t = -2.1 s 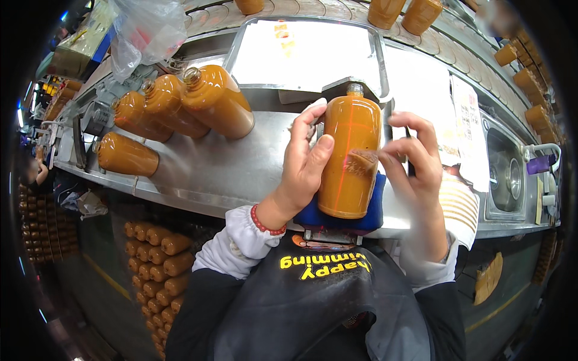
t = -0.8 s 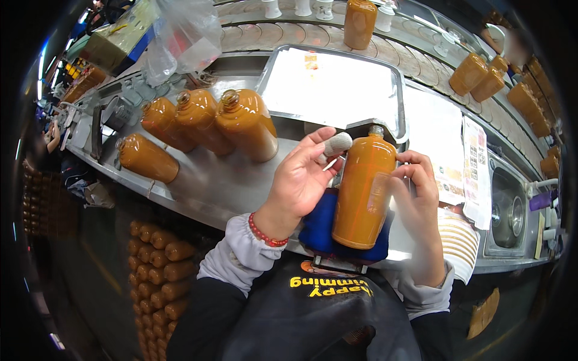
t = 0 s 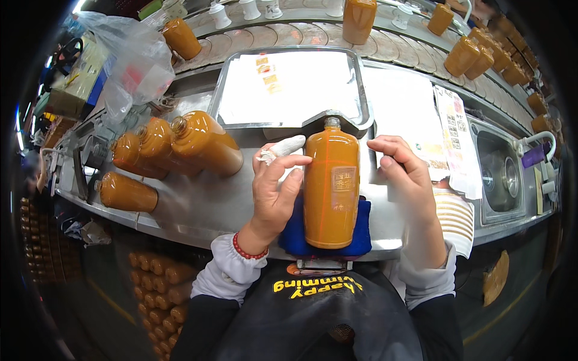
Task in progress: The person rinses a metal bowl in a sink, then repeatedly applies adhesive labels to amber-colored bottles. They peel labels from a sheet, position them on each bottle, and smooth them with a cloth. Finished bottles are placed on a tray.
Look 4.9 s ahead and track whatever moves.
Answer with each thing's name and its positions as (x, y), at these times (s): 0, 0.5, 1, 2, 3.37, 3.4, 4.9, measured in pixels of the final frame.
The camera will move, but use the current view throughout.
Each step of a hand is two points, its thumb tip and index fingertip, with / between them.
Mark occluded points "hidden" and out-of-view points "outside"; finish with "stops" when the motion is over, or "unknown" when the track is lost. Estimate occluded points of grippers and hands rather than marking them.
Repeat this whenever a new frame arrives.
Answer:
small white cloth: (281, 149) (282, 155) (278, 179) (278, 181) stops
left hand: (298, 173)/(307, 161) (290, 176)/(296, 160) (300, 205)/(294, 179) (292, 202)/(292, 180) stops
right hand: (383, 161)/(369, 147) (383, 168)/(371, 150) (370, 165)/(355, 143) (379, 197)/(369, 186) (374, 224)/(368, 219) (373, 224)/(368, 219) (379, 228)/(379, 230)

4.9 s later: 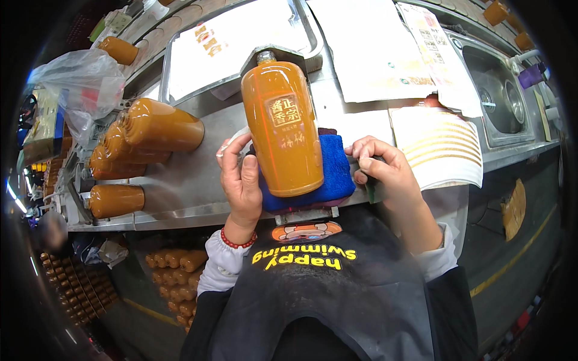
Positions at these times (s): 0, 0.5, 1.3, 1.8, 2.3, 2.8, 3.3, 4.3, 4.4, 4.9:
dark green scraper card: (370, 188) (372, 190) hidden hidden hidden hidden (334, 107) (332, 103) stops
small white cloth: (233, 141) (233, 141) (233, 143) (229, 145) (230, 146) (229, 123) (235, 104) (229, 118) (228, 118) hidden
left hand: (251, 158)/(250, 136) (250, 158)/(250, 137) (247, 159)/(250, 136) (237, 160)/(247, 144) (239, 161)/(249, 146) (242, 133)/(244, 109) (288, 124)/(252, 88) (274, 121)/(251, 87) (273, 120)/(250, 86) (271, 115)/(253, 82)
right hand: (361, 163)/(361, 165) (363, 164)/(358, 161) (390, 148)/(387, 148) (428, 39)/(427, 37) (420, 26)/(418, 26) (384, 77)/(376, 73) (301, 117)/(318, 102) (299, 115)/(320, 101) (299, 115)/(320, 100) (302, 107)/(318, 95)

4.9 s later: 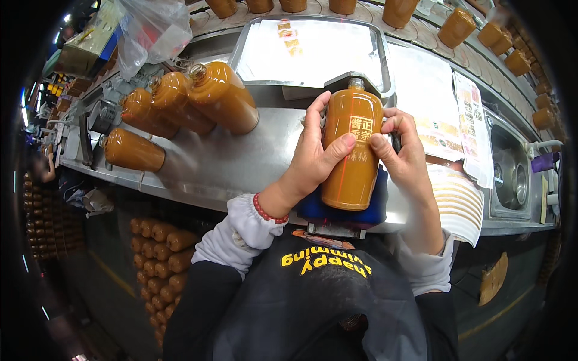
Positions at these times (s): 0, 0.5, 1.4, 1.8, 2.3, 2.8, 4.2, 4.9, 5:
dark green scraper card: (396, 143) (394, 143) (369, 196) (368, 196) (365, 196) (365, 196) (397, 145) (413, 167) (413, 165)
small white cloth: hidden hidden hidden hidden hidden hidden (307, 122) (359, 164) (363, 133)
right hand: (371, 138)/(383, 132) (367, 139)/(385, 135) (377, 173)/(378, 168) (377, 174)/(378, 169) (375, 174)/(378, 168) (375, 176)/(378, 169) (394, 164)/(396, 128) (412, 164)/(420, 153) (412, 164)/(420, 155)

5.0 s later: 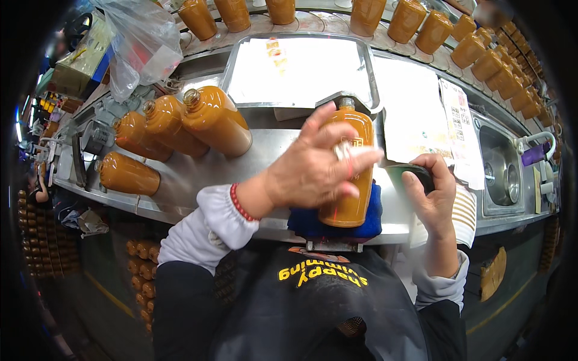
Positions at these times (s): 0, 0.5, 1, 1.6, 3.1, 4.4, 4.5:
amber bottle with gold label: (347, 165) (343, 166) (345, 165) (346, 164) (337, 187) (216, 340) (221, 339)
dark green scraper card: (405, 178) (342, 164) (390, 192) (377, 129) (413, 189) (290, 194) (280, 189)
small white cloth: (355, 153) (309, 135) (334, 190) (323, 110) hidden hidden hidden
left hand: (361, 196)/(376, 155) (315, 159)/(301, 119) (337, 230)/(348, 194) (319, 117)/(322, 108) (303, 125)/(315, 115) (208, 343)/(213, 347) (216, 343)/(220, 346)
right hand: (403, 177)/(411, 167) (339, 167)/(343, 158) (383, 199)/(386, 189) (363, 133)/(366, 123) (422, 178)/(418, 168) (275, 189)/(278, 164) (265, 179)/(257, 153)

